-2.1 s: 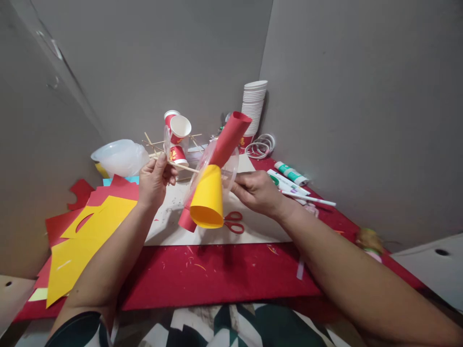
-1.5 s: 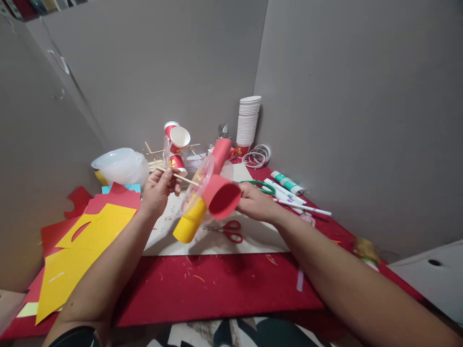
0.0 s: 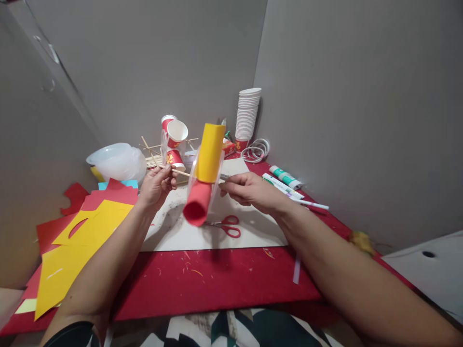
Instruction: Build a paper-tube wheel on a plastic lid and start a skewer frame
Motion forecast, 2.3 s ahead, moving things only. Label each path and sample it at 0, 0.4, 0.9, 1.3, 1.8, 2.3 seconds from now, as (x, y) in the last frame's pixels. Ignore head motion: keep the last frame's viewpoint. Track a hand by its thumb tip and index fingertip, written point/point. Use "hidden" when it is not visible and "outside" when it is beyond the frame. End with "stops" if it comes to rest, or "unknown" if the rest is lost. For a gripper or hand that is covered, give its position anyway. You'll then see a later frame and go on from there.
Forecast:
red and yellow paper-tube wheel: (205, 176) (209, 171) (213, 165) (208, 174) (202, 169) (228, 171)
left hand: (174, 165)/(173, 169) (179, 169)/(178, 170) (182, 171)/(184, 167) (166, 159)/(164, 153) (172, 163)/(170, 162) (169, 176)/(171, 179)
right hand: (217, 185)/(222, 196) (221, 175)/(224, 186) (226, 168)/(225, 179) (221, 178)/(223, 186) (238, 163)/(232, 162) (241, 160)/(243, 166)

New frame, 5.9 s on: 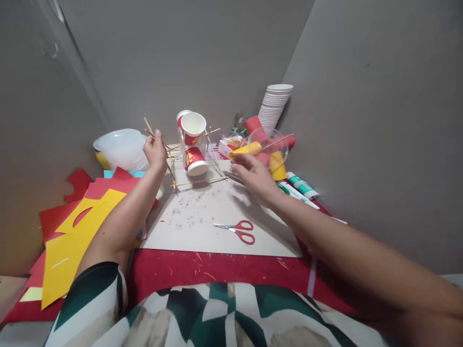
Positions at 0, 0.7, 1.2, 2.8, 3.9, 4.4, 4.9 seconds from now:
paper-cup wheel on a stick frame: (192, 145) (191, 148) (197, 149) (205, 141) (207, 139) (212, 135) (201, 146)
left hand: (157, 128)/(160, 139) (179, 149)/(179, 148) (181, 147)/(183, 142) (172, 157)/(171, 154) (181, 155)/(183, 148) (179, 163)/(179, 157) (175, 160)/(175, 155)
right hand: (231, 165)/(230, 157) (199, 140)/(202, 142) (204, 135)/(202, 142) (227, 131)/(210, 134) (229, 131)/(219, 132) (233, 129)/(229, 123) (221, 135)/(212, 135)

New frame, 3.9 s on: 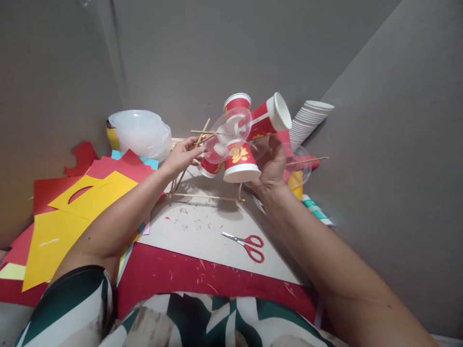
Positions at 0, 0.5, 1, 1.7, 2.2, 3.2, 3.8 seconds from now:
paper-cup wheel on a stick frame: (237, 138) (243, 136) (227, 143) (218, 142) (217, 144) (223, 141) (234, 129)
left hand: (204, 149)/(206, 142) (197, 158)/(197, 151) (193, 153)/(194, 147) (194, 139)/(191, 144) (195, 139)/(189, 147) (198, 134)/(190, 144) (203, 124)/(197, 135)
right hand: (271, 134)/(256, 133) (277, 133)/(272, 125) (260, 137)/(246, 134) (244, 144)/(230, 151) (238, 142)/(233, 151) (234, 139)/(234, 147) (241, 136)/(241, 143)

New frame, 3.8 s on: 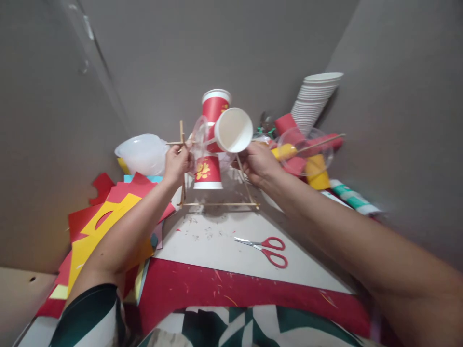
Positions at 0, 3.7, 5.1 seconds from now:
paper-cup wheel on a stick frame: (213, 141) (85, 203) (85, 203)
left hand: (191, 139)/(188, 150) (203, 163)/(197, 159) (205, 151)/(202, 148)
right hand: (231, 140)/(234, 146) (271, 270)/(251, 261) (252, 274)/(238, 270)

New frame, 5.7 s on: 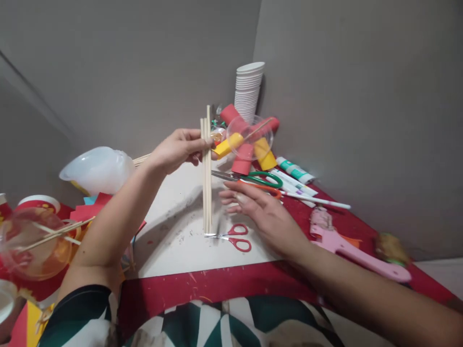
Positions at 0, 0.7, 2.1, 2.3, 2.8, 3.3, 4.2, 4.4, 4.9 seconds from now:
bunch of wooden sticks: (207, 172) (235, 197) (233, 200) (232, 201) (233, 202) (240, 196) (255, 183) (248, 183) (240, 201)
pair of wooden sticks: hidden hidden hidden hidden hidden hidden (217, 168) (235, 191) (231, 211)
left hand: (216, 141)/(213, 149) (238, 158)/(237, 165) (160, 166)/(157, 163) (161, 166)/(157, 163) (162, 167)/(158, 164) (161, 166)/(157, 169) (220, 155)/(213, 155) (240, 176)/(228, 177) (232, 199)/(229, 197)
right hand: (235, 195)/(222, 187) (229, 198)/(223, 200) (222, 203)/(225, 209) stops

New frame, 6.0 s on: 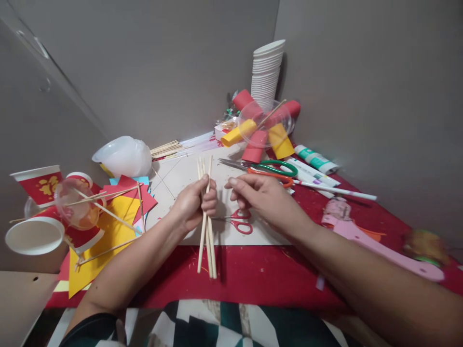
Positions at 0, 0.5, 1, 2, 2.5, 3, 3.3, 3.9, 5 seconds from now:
bunch of wooden sticks: (208, 216) (213, 234) (200, 222) (187, 215) (187, 210) (185, 214) stops
pair of wooden sticks: (205, 216) (217, 237) (224, 231) (215, 185) (215, 175) (201, 183) (198, 183) (194, 181) (207, 167)
left hand: (210, 173)/(214, 187) (227, 199)/(238, 212) (212, 191)/(220, 201) (206, 190)/(206, 189) (198, 185)/(197, 180) (204, 181)/(210, 182) (197, 179)/(204, 180) (185, 172)/(193, 169) (174, 164)/(182, 164)
right hand: (223, 182)/(230, 198) (218, 187)/(229, 199) (227, 178)/(235, 186) (247, 182)/(239, 178) (248, 179)/(243, 175) unknown

